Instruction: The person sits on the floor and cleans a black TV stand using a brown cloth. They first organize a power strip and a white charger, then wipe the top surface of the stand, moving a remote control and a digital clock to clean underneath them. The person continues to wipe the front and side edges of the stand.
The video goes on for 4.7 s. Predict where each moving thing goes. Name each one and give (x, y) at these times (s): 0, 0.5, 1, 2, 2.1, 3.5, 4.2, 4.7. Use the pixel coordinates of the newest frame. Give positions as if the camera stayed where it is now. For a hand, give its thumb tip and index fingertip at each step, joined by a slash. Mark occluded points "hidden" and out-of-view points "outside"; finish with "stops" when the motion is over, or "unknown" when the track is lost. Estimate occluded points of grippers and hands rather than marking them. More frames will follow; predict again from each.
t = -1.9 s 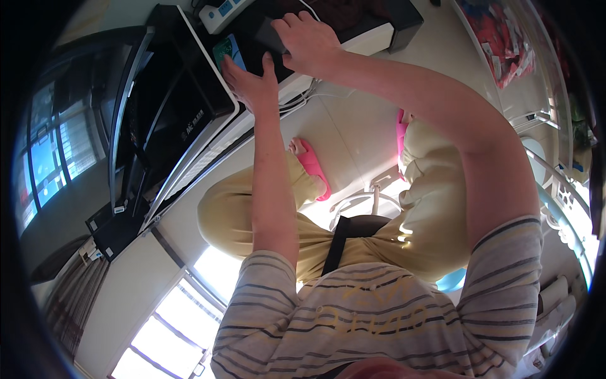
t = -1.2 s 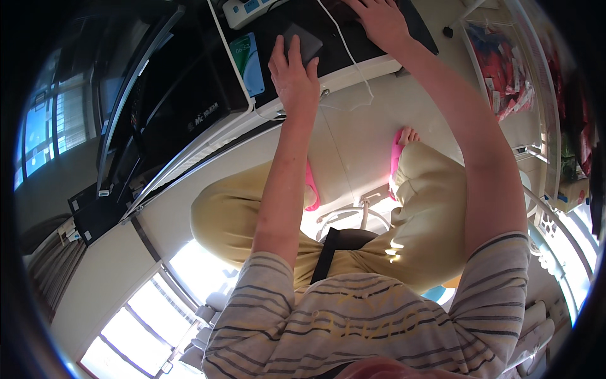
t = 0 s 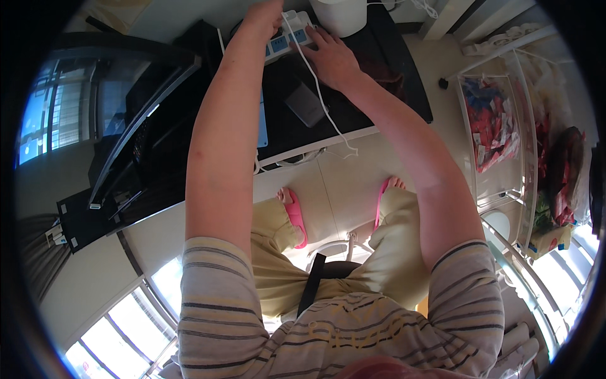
white charging cable: (317, 85) (339, 93) (319, 157) (319, 168) (322, 169) (367, 117) (377, 67) (377, 67)
left hand: outside/(275, 8) (313, 32)/(316, 64) (269, 141)/(268, 142) (272, 140)/(273, 140) (276, 141)/(276, 142) (325, 42)/(334, 47) (289, 23)/(289, 14) (289, 22)/(289, 16)
right hand: (312, 57)/(293, 43) (316, 47)/(301, 29) (288, 130)/(288, 114) (271, 139)/(276, 114) (270, 138)/(276, 111) (328, 81)/(327, 100) (315, 53)/(299, 45) (311, 53)/(300, 45)

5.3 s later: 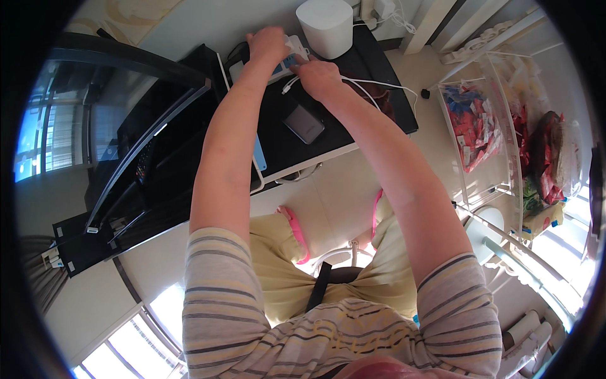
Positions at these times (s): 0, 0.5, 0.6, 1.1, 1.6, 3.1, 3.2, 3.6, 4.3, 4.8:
white charging cable: (365, 86) (365, 86) (365, 86) (394, 114) (382, 230) (338, 143) (340, 142) (362, 155) (376, 208) (372, 201)
white charger plug: (293, 45) (292, 23) (296, 29) (253, 63) (226, 146) (261, 145) (265, 142) (304, 140) (346, 153) (353, 148)
left hand: (279, 45)/(281, 41) (285, 25)/(278, 21) (294, 33)/(290, 20) (240, 73)/(254, 57) (201, 199)/(220, 140) (246, 179)/(261, 140) (251, 174)/(263, 137) (298, 170)/(303, 141) (350, 177)/(353, 155) (358, 175)/(347, 133)
right hand: (302, 74)/(295, 68) (304, 73)/(293, 69) (304, 73)/(293, 65) (344, 48)/(326, 47) (375, 214)/(353, 201) (369, 178)/(362, 176) (360, 178)/(357, 172) (340, 173)/(345, 165) (367, 171)/(370, 172) (367, 175)/(352, 168)

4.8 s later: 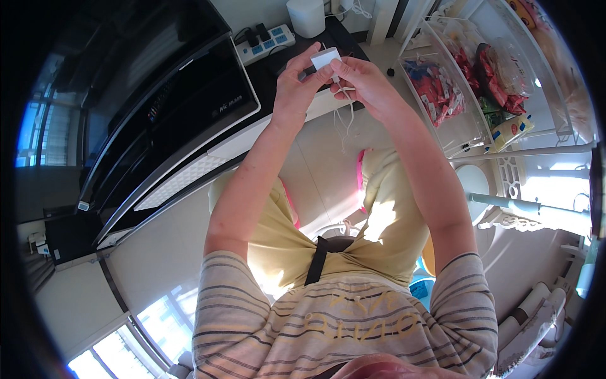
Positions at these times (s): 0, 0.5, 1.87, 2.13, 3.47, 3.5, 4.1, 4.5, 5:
white charging cable: (346, 102) (337, 90) (362, 85) (351, 108) (325, 95) (324, 96) (333, 98) (322, 111) (308, 123)
white charger plug: (326, 61) (348, 94) (356, 65) (336, 109) (319, 90) (318, 91) (329, 95) (319, 110) (308, 122)
white drawer with metal handle: (265, 127) (265, 127) (265, 127) (265, 127) (265, 127) (265, 127) (289, 131) (295, 148) (297, 149)
left hand: (329, 65)/(321, 54) (319, 81)/(313, 83) (345, 102)/(341, 100) (330, 91)/(328, 92) (321, 111)/(320, 110) (321, 114)/(317, 112) (311, 148)/(301, 139) (319, 164)/(309, 155) (321, 168)/(310, 155)
right hand: (334, 58)/(326, 70) (351, 99)/(350, 89) (362, 82)/(360, 72) (351, 109)/(338, 99) (321, 94)/(320, 98) (321, 94)/(321, 98) (331, 101)/(336, 103) (327, 117)/(329, 112) (318, 122)/(313, 117)

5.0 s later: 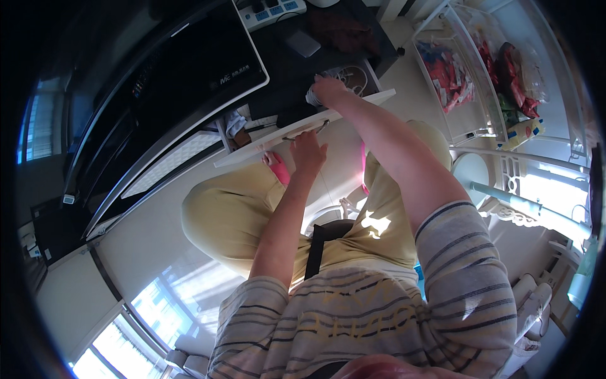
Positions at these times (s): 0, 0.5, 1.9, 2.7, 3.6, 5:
gray rectangular power bank: (303, 44) (303, 44) (303, 44) (303, 44) (293, 44) (364, 18)
white drawer with metal handle: (305, 128) (306, 123) (298, 93) (294, 98) stops
brown cloth: (344, 32) (344, 32) (363, 18) (349, 10) (344, 34) (300, 54)
left hand: (325, 147)/(313, 132) (324, 145)/(313, 130) (319, 109)/(307, 101) (349, 100)/(340, 72) (354, 83)/(346, 64) (310, 62)/(304, 50)
right hand: (324, 97)/(318, 92) (326, 97)/(321, 90) (359, 39)/(362, 24) (345, 23)/(344, 7) (291, 62)/(299, 34) (357, 22)/(364, 21)

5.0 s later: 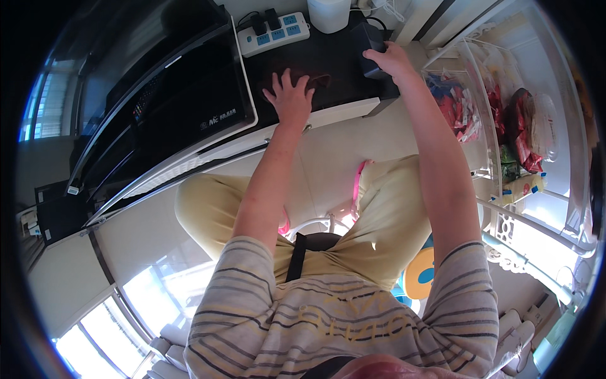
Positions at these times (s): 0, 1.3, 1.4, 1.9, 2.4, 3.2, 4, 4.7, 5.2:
gray rectangular power bank: (370, 51) (335, 51) (337, 53) (344, 59) (343, 65) stops
brown cloth: (301, 82) (219, 111) (212, 112) (211, 75) (210, 93) (228, 54) (230, 90) (164, 147) (160, 149)
left hand: (311, 91)/(307, 79) (229, 129)/(214, 106) (230, 129)/(221, 107) (219, 93)/(221, 70) (223, 107)/(209, 86) (247, 44)/(238, 29) (262, 100)/(257, 78) (163, 156)/(154, 146) (161, 159)/(153, 148)
right hand: (364, 53)/(373, 50) (334, 69)/(347, 49) (333, 69)/(347, 48) (344, 61)/(356, 41) (293, 63)/(296, 49) (283, 102)/(283, 86) (268, 84)/(270, 73) (173, 99)/(164, 88) (165, 94)/(158, 74)

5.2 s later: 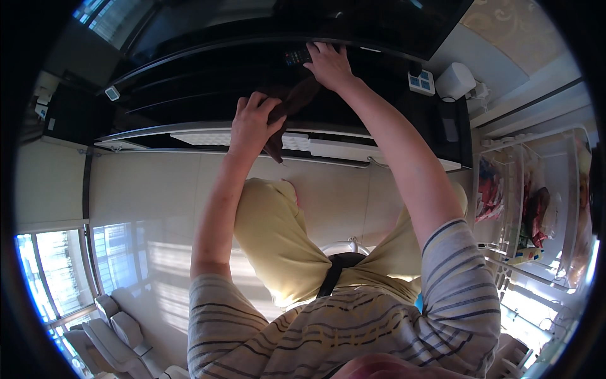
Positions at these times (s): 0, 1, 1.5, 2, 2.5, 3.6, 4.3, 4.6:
brown cloth: (286, 107) (327, 73) (388, 95) (346, 91) (374, 104) (378, 100) (327, 79) (384, 124)
black remote control: (303, 56) (407, 94) (419, 119) (427, 130) (429, 134) (421, 140) (442, 121) (440, 112)
left hand: (279, 118)/(278, 102) (350, 87)/(354, 72) (380, 114)/(389, 95) (345, 87)/(344, 70) (363, 95)/(369, 74) (399, 143)/(390, 121) (349, 79)/(331, 59) (377, 131)/(383, 117)
right hand: (305, 63)/(309, 42) (411, 106)/(420, 88) (408, 126)/(423, 104) (430, 147)/(453, 124) (428, 149)/(452, 125) (401, 142)/(421, 123) (443, 134)/(456, 126) (443, 122)/(453, 118)

